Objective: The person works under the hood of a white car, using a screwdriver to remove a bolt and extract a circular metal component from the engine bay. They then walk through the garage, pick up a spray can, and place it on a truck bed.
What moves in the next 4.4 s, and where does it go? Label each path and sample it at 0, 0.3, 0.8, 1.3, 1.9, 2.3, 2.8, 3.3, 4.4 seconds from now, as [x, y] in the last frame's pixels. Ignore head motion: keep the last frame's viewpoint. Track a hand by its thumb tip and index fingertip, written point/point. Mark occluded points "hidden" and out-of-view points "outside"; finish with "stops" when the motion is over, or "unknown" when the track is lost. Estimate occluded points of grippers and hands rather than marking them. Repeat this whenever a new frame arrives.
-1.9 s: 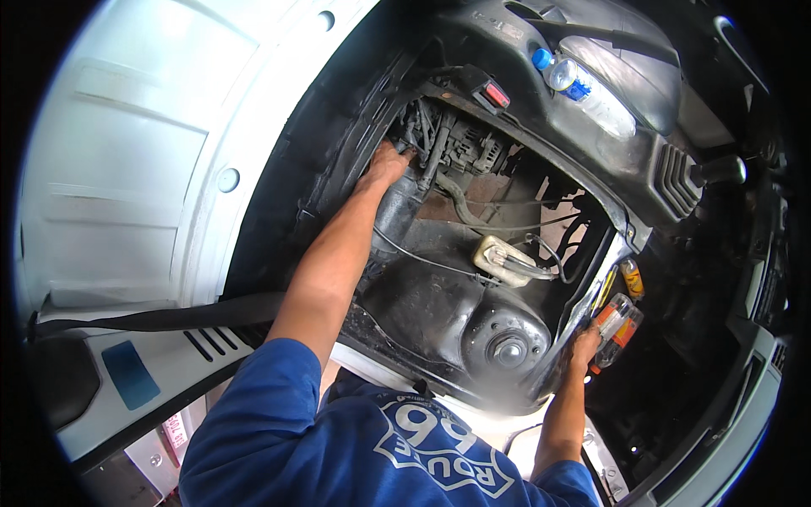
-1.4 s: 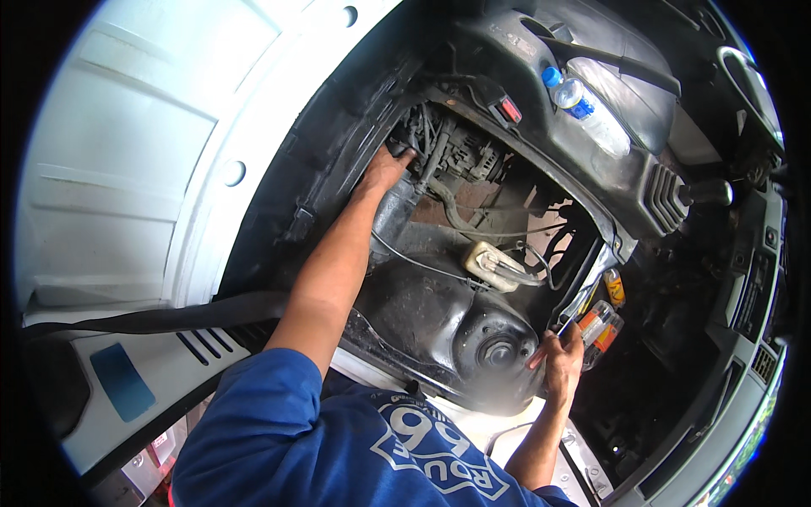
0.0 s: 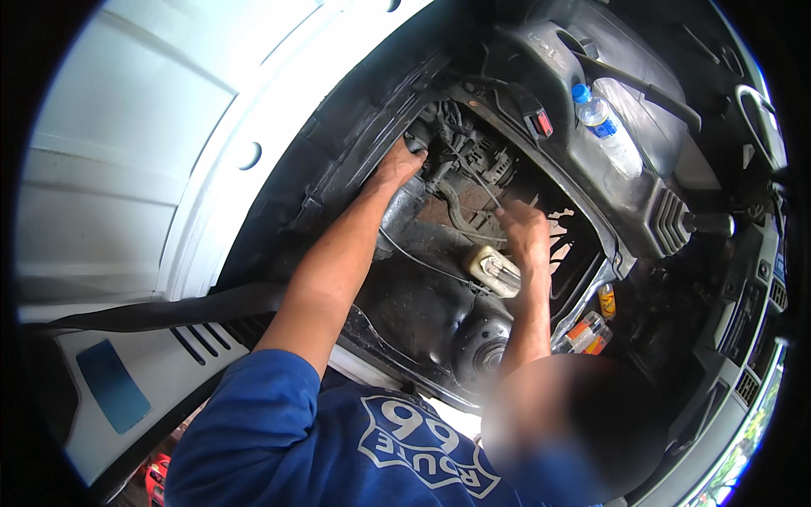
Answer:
long screwdriver with red handle: [485, 191] [487, 184] [483, 182] [482, 183] [480, 181] [480, 180] [471, 175] [468, 179] [423, 199]
right hand: [498, 212]/[502, 203] [508, 207]/[506, 192] [500, 201]/[501, 196] [496, 201]/[497, 197] [496, 198]/[498, 197] [499, 196]/[501, 198] [484, 194]/[484, 186] [477, 194]/[481, 182] [417, 216]/[421, 206]

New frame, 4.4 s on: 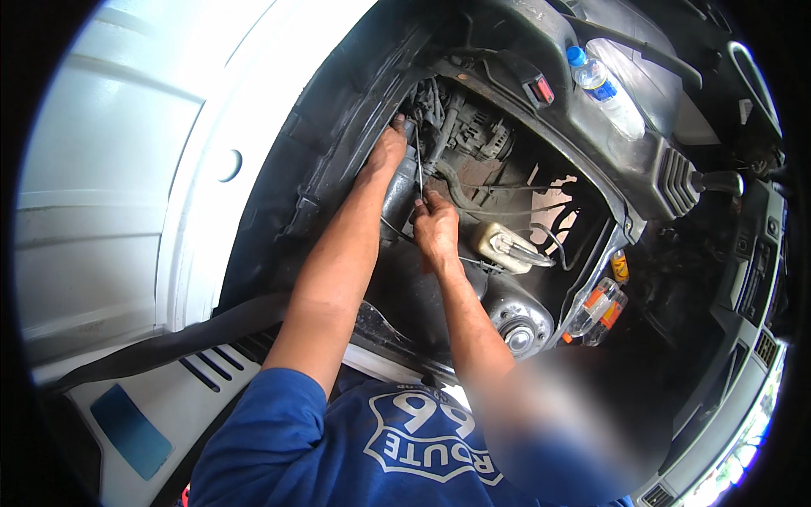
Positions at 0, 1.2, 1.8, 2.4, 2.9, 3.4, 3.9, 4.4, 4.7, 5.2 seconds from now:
long screwdriver with red handle: [422, 185] [426, 187] [416, 140] [407, 127] [406, 134] [418, 148] [423, 147] [410, 145] stops
right hand: [418, 204]/[421, 193] [426, 201]/[428, 193] [416, 145]/[417, 141] [404, 125]/[407, 131] [411, 138]/[409, 137] [420, 153]/[419, 149] [420, 152]/[420, 146] [414, 150]/[404, 139] [416, 150]/[405, 143] [410, 144]/[406, 144]

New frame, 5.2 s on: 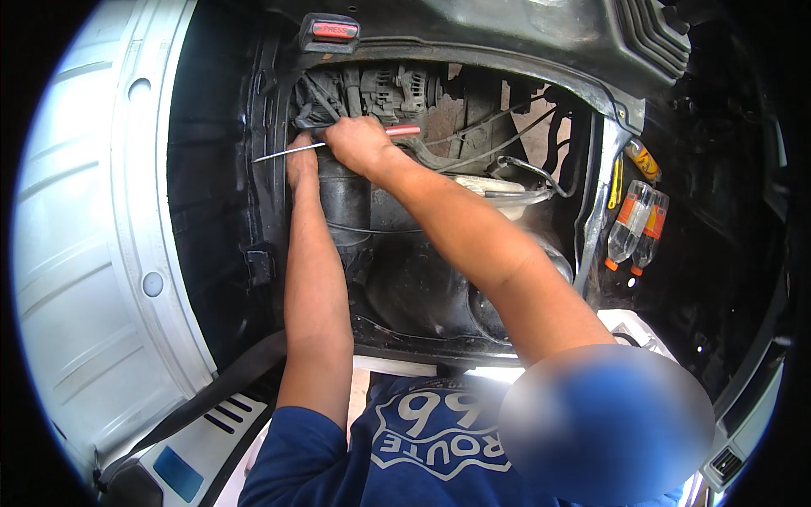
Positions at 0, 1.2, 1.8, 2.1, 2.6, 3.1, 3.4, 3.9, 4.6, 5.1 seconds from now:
long screwdriver with red handle: [333, 143] [347, 144] [351, 139] [357, 138] [352, 143] [351, 140] [352, 131] [387, 138] [372, 157] [370, 152]
left hand: [305, 127]/[303, 136] [310, 123]/[299, 133] [313, 121]/[298, 127] [315, 133]/[303, 129] [309, 138]/[293, 143] [310, 139]/[301, 139] [309, 138]/[304, 143] [311, 144]/[302, 143] [314, 147]/[286, 143] [308, 148]/[292, 143]
right hand: [334, 143]/[334, 143] [348, 145]/[341, 139] [352, 139]/[343, 130] [358, 140]/[344, 129] [351, 144]/[340, 136] [349, 136]/[333, 124] [346, 133]/[334, 126] [378, 140]/[375, 135] [337, 148]/[356, 155] [341, 150]/[357, 155]

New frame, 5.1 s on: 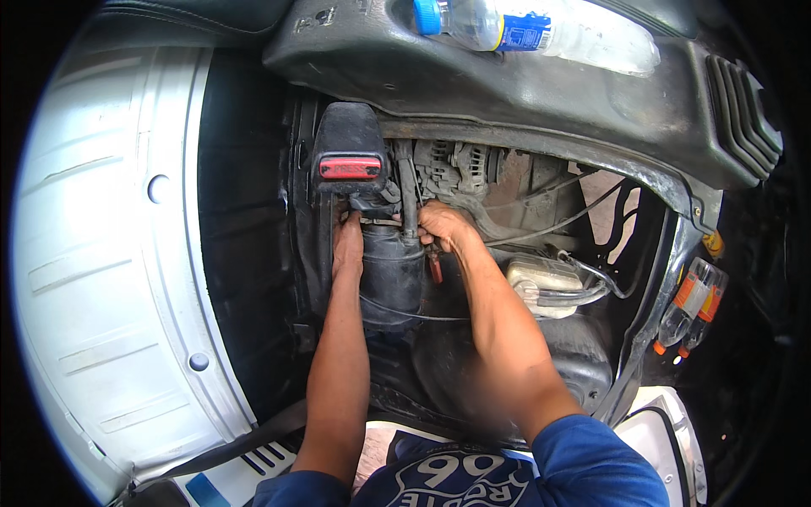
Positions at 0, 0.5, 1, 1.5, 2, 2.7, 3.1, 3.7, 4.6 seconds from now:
long screwdriver with red handle: [426, 221] [424, 222] [434, 246] [434, 242] [471, 230] [518, 491] [503, 497] [489, 504] [530, 489]
circular metal hose clamp: [381, 222] [383, 227] [394, 227] [376, 241] [353, 265] [441, 505] [443, 506] outside outside
left hand: [361, 211]/[345, 201] [361, 209]/[349, 199] [360, 207]/[347, 197] [391, 233]/[365, 220] [369, 264]/[347, 251] [461, 488]/[454, 468] [444, 483]/[446, 472] [443, 488]/[448, 475] [479, 489]/[483, 477]
right hand: [395, 216]/[412, 224] [399, 214]/[405, 219] [407, 210]/[413, 210] [412, 207]/[412, 207] [468, 209]/[459, 194] [482, 485]/[490, 479] [470, 493]/[479, 484] [462, 498]/[475, 493] [492, 488]/[502, 480]

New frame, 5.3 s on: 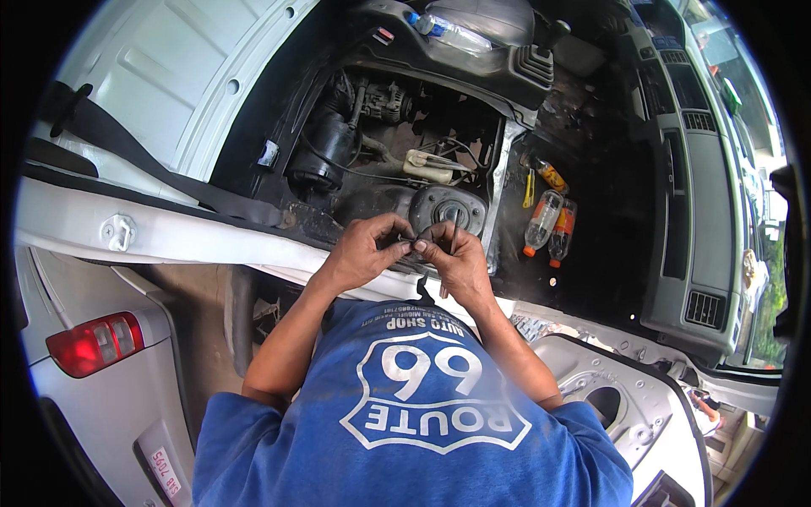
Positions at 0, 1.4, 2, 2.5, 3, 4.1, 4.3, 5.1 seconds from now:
left hand: [409, 248]/[407, 234] [408, 235]/[412, 222] [429, 266]/[419, 220] [430, 268]/[422, 213] [419, 264]/[422, 218] [422, 256]/[419, 213] stops
right hand: [417, 246]/[423, 247] [430, 238]/[432, 244] [434, 234]/[435, 238] [433, 235]/[433, 224] [427, 241]/[432, 235] [427, 236]/[433, 242] stops

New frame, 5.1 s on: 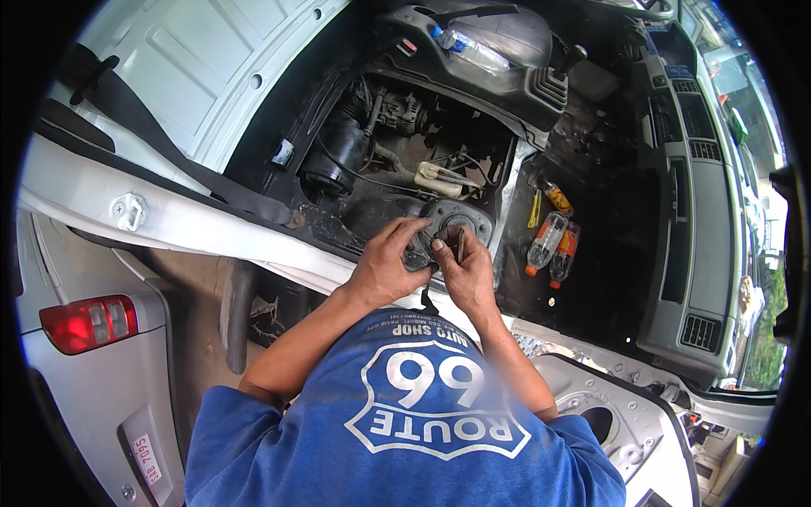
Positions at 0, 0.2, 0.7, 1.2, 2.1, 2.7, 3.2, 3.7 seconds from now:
long screwdriver with red handle: [460, 257] [460, 259] [457, 280] [454, 301] [476, 297] [469, 287] [451, 292] [446, 313]
circular metal hose clamp: [422, 250] [422, 251] [408, 253] [436, 268] [455, 269] [441, 247] [394, 235] [408, 241]
left hand: [427, 270]/[427, 222] [428, 272]/[427, 223] [416, 274]/[416, 229] [436, 288]/[448, 249] [455, 283]/[466, 242] [449, 266]/[439, 222] [409, 251]/[396, 215] [417, 259]/[418, 228]
right hand: [438, 242]/[446, 250] [437, 243]/[444, 251] [425, 246]/[429, 252] [448, 267]/[450, 275] [473, 261]/[469, 274] [463, 247]/[458, 255] [449, 263]/[445, 267] [429, 316]/[423, 312]

